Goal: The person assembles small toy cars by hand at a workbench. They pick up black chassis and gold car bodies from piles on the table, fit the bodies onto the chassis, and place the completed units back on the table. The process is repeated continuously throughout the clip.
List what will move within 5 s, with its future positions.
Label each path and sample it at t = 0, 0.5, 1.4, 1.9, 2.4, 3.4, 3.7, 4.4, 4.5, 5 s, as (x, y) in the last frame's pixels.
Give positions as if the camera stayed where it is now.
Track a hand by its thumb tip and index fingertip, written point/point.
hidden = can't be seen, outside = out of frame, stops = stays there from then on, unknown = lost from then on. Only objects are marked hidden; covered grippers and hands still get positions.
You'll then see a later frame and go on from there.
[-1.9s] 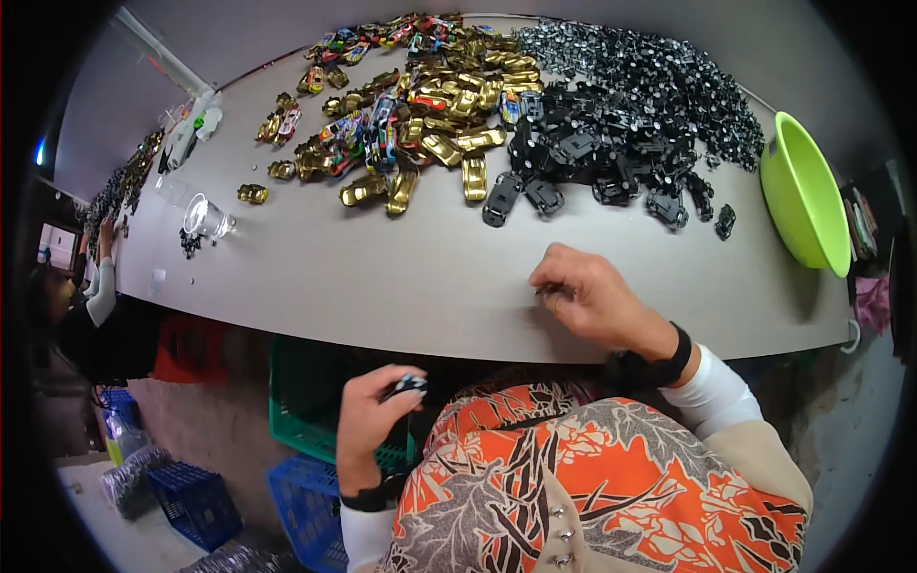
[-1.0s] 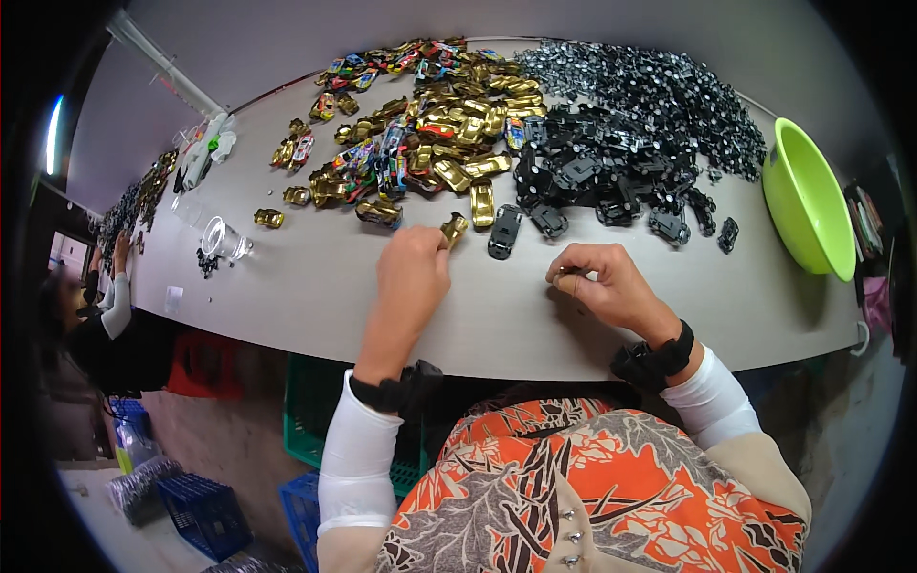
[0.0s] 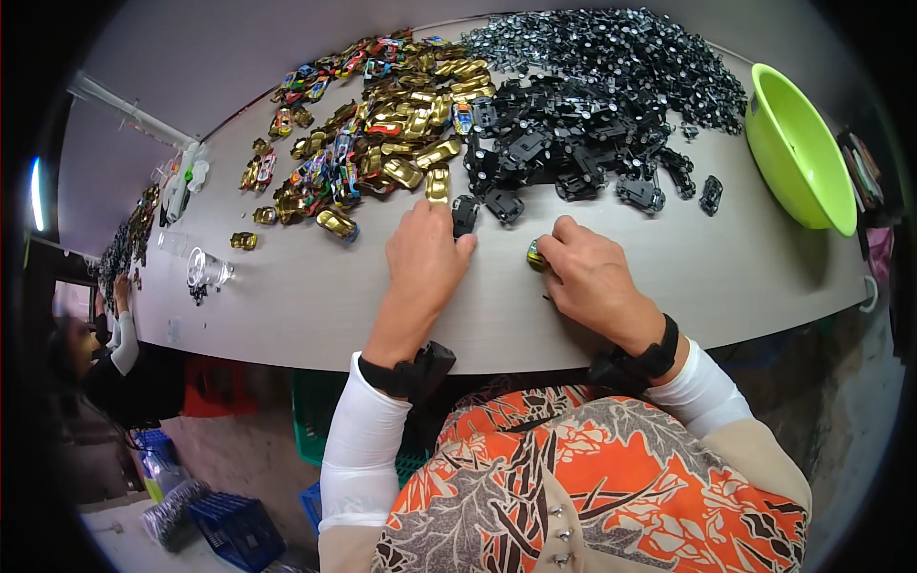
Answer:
gold car body with yellow, green and blue print: (537, 254) (537, 276) (527, 286) (524, 288) (544, 283) (527, 294) (525, 304) (529, 320) stops
black car chassis: (464, 215) (506, 278) (513, 292) (508, 296) (491, 289) (512, 295) (515, 303) (524, 320) (525, 322) (527, 332)
left hand: (462, 238)/(442, 225) (509, 285)/(509, 266) (503, 291)/(498, 274) (504, 305)/(499, 266) (483, 293)/(479, 248) (515, 318)/(503, 269) (513, 322)/(510, 277) (513, 335)/(522, 296) (516, 337)/(523, 301) (522, 336)/(523, 296)
right hand: (558, 268)/(552, 256) (545, 285)/(532, 264) (535, 307)/(530, 274) (539, 301)/(545, 294) (545, 291)/(549, 252) (536, 316)/(527, 270) (534, 322)/(524, 288) (537, 331)/(532, 315) stops

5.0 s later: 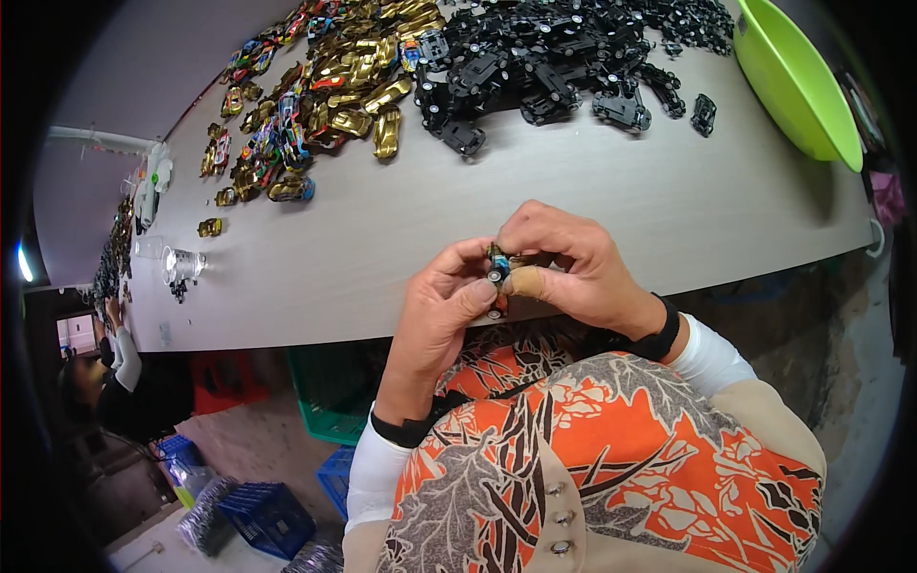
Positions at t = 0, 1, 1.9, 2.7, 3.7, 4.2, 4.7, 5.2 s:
gold car body with yellow, green and blue print: (499, 268) (490, 279) (469, 267) (490, 297) hidden hidden hidden hidden
black car chassis: (494, 279) (496, 281) (470, 274) (492, 302) hidden hidden hidden hidden
gold car body with yellow, green and blue print: (387, 133) (387, 133) (387, 133) (387, 133) (378, 135) (401, 184) (485, 215) (497, 243)
black car chassis: (461, 138) (461, 138) (461, 138) (461, 138) (446, 169) (496, 184) stops
left hand: (493, 284)/(492, 238) (508, 293)/(506, 271) (485, 274)/(470, 232) (503, 306)/(504, 287) (374, 161)/(360, 148) (414, 214)/(401, 173) (492, 251)/(468, 193) (487, 224)/(500, 218)
right hand: (510, 282)/(504, 258) (526, 273)/(524, 269) (539, 268)/(533, 261) (520, 298)/(512, 290) (495, 163)/(489, 154) (544, 174)/(537, 163) (498, 220)/(503, 203) (534, 248)/(520, 236)

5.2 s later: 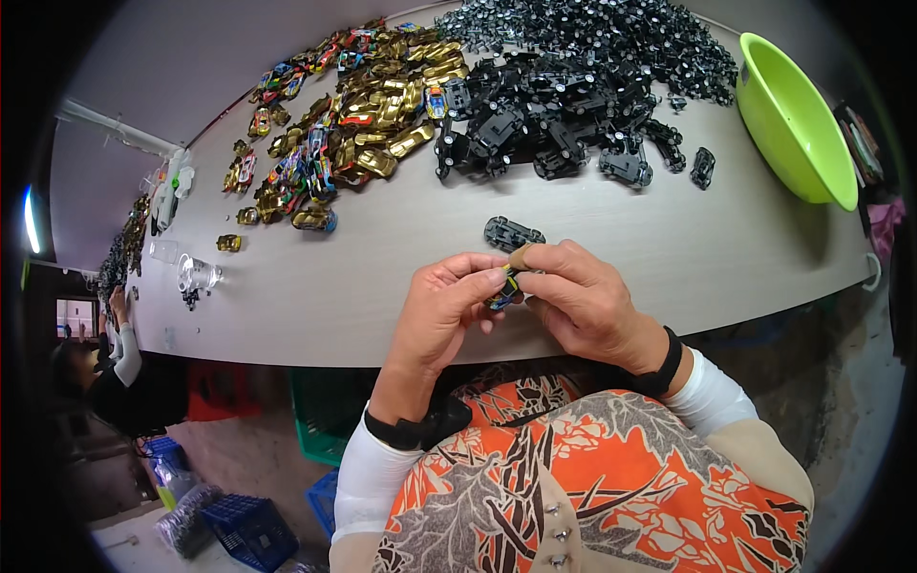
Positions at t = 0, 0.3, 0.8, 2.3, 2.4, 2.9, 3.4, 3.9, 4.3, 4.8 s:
gold car body with yellow, green and blue print: (506, 288) (520, 295) hidden (530, 256) (516, 264) (504, 265) (513, 272) (525, 278) (502, 314) (497, 283)
black car chassis: (513, 235) (513, 235) (530, 232) (453, 270) (457, 270) (467, 276) (469, 282) (457, 286) (445, 287) (489, 300)
left hand: (498, 270)/(509, 265) (513, 272)/(528, 282) (510, 233)/(516, 221) (451, 276)/(462, 234) (452, 278)/(464, 235) (472, 288)/(474, 239) (471, 289)/(479, 243) (457, 296)/(458, 244) (459, 298)/(436, 254) (487, 297)/(487, 272)
right hand: (539, 294)/(527, 283) (548, 309)/(543, 296) (586, 270)/(581, 255) (535, 277)/(537, 221) (521, 287)/(524, 230) (509, 293)/(516, 239) (531, 277)/(515, 240) (549, 277)/(525, 245) (522, 317)/(505, 278) (510, 307)/(502, 272)

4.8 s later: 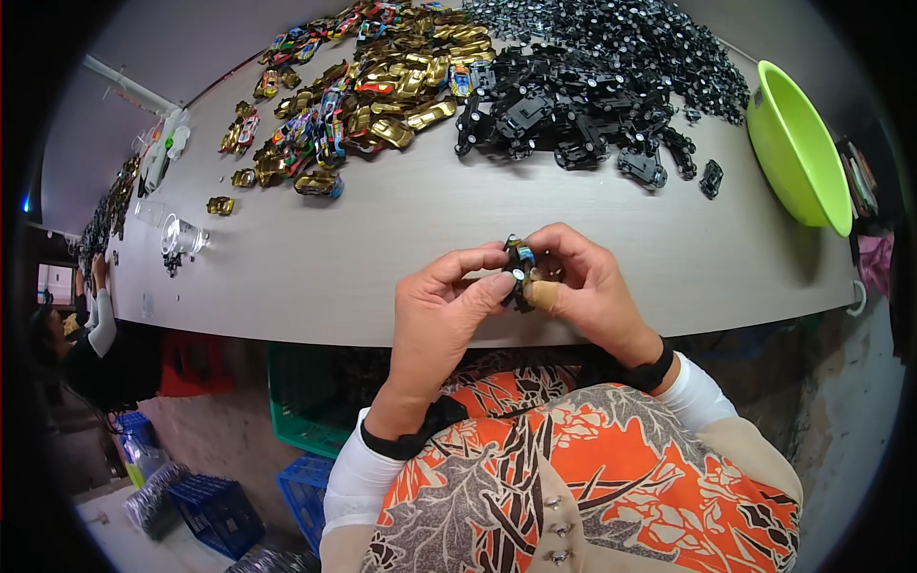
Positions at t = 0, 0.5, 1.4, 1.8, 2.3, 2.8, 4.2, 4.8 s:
gold car body with yellow, green and blue print: (521, 264) (537, 276) (513, 265) (513, 268) (511, 280) (501, 297) (499, 308) (467, 336)
black car chassis: (514, 279) (487, 278) (495, 265) (506, 272) (505, 294) (503, 302) (500, 312) (469, 339)
left hand: (506, 278)/(505, 253) (488, 291)/(482, 234) (504, 291)/(495, 238) (511, 289)/(511, 248) (500, 290)/(511, 248) (515, 305)/(521, 285) (514, 324)/(522, 300) (482, 350)/(483, 328)
right hand: (528, 290)/(522, 254) (538, 289)/(532, 251) (527, 294)/(521, 252) (525, 300)/(513, 260) (522, 299)/(511, 262) (550, 300)/(549, 300) (544, 311)/(539, 303) (497, 339)/(488, 329)

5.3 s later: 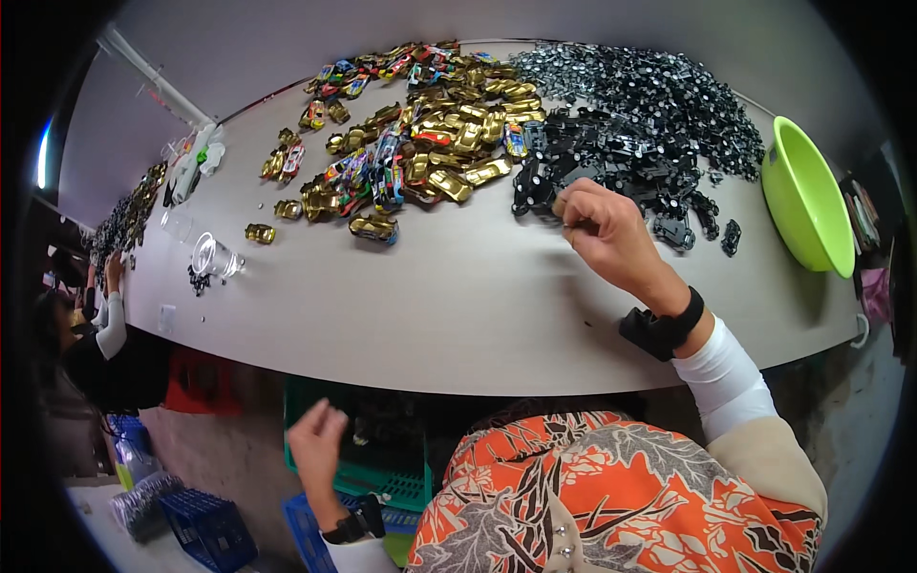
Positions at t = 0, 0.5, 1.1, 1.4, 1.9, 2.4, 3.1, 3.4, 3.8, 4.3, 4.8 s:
gold car body with blue, yellow and red print: (374, 228) (387, 231) (501, 255) (487, 252) (512, 278) (548, 315) (600, 280) (599, 257) (540, 266) (565, 263) (592, 281)
black car chassis: hidden hidden hidden hidden hidden hidden (516, 179) (516, 216) (521, 246) (513, 273) (537, 291)
left hand: (335, 413)/(324, 398) (388, 251)/(386, 239) (509, 270)/(508, 258) (484, 259)/(491, 255) (496, 268)/(513, 260) (523, 276)/(540, 282) (510, 172)/(502, 160) (497, 213)/(494, 210) (511, 256)/(500, 252) (516, 282)/(513, 237) (536, 298)/(534, 248)
right hand: (575, 233)/(575, 228) (519, 264)/(521, 262) (531, 262)/(541, 250) (554, 247)/(557, 230) (542, 303)/(536, 270) (568, 320)/(560, 304) (616, 290)/(613, 273) (607, 284)/(600, 259) (552, 288)/(549, 260) (577, 263)/(560, 235) (597, 291)/(589, 250)

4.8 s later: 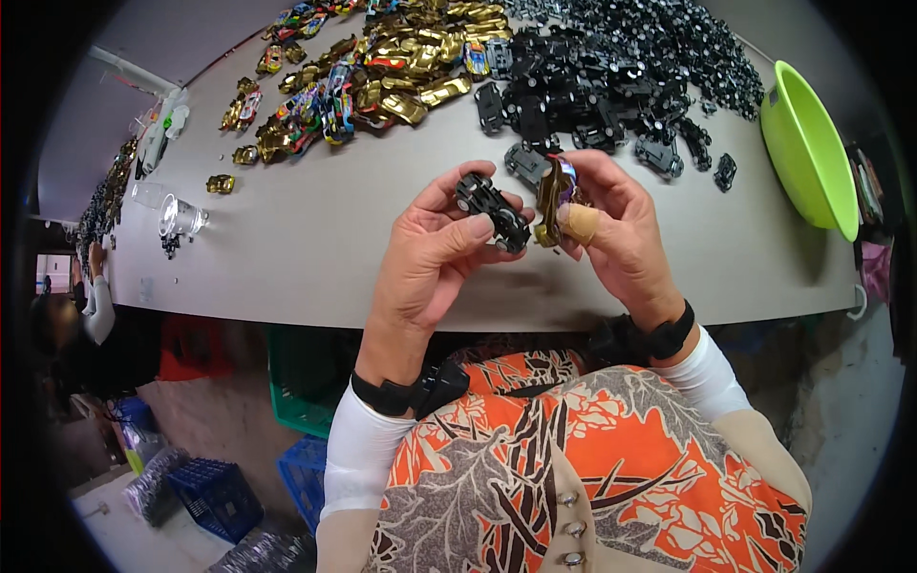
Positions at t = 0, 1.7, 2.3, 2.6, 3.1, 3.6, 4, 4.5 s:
gold car body with blue, yellow and red print: (556, 199) (522, 234) (511, 271) (513, 277) (487, 270) (509, 289) (485, 324) hidden
black car chassis: (493, 212) (513, 237) (512, 277) (514, 281) (486, 266) (508, 294) (485, 328) hidden
left hand: (489, 219)/(489, 166) (512, 263)/(519, 213) (526, 288)/(532, 274) (526, 289)/(526, 282) (493, 259)/(494, 237) (521, 304)/(530, 286) (496, 336)/(493, 321) (329, 370)/(301, 343)
right hand: (561, 210)/(551, 164) (527, 266)/(523, 224) (554, 279)/(549, 274) (543, 279)/(534, 268) (560, 266)/(556, 262) (548, 295)/(544, 290) (506, 331)/(506, 319) (548, 178)/(552, 155)

